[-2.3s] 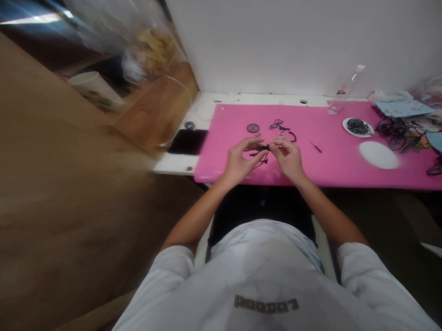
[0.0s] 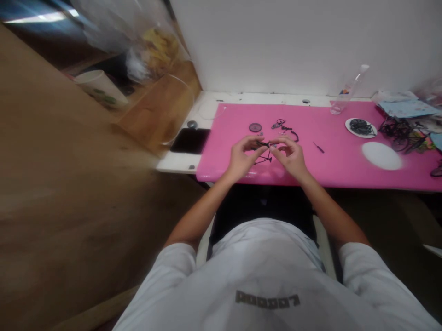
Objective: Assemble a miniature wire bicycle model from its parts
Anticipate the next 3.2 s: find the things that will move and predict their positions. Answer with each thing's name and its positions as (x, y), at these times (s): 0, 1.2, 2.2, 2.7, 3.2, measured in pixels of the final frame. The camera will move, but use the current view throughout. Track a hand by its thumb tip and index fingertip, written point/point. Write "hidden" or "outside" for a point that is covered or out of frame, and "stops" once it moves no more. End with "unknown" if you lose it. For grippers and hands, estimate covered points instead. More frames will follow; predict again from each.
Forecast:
small screwdriver: (319, 147) (321, 136) (284, 137) stops
left hand: (268, 148)/(263, 139) (259, 140)/(256, 137) (275, 153)/(272, 148) stops
right hand: (269, 147)/(269, 143) (313, 135)/(313, 135) (280, 134)/(282, 137) stops

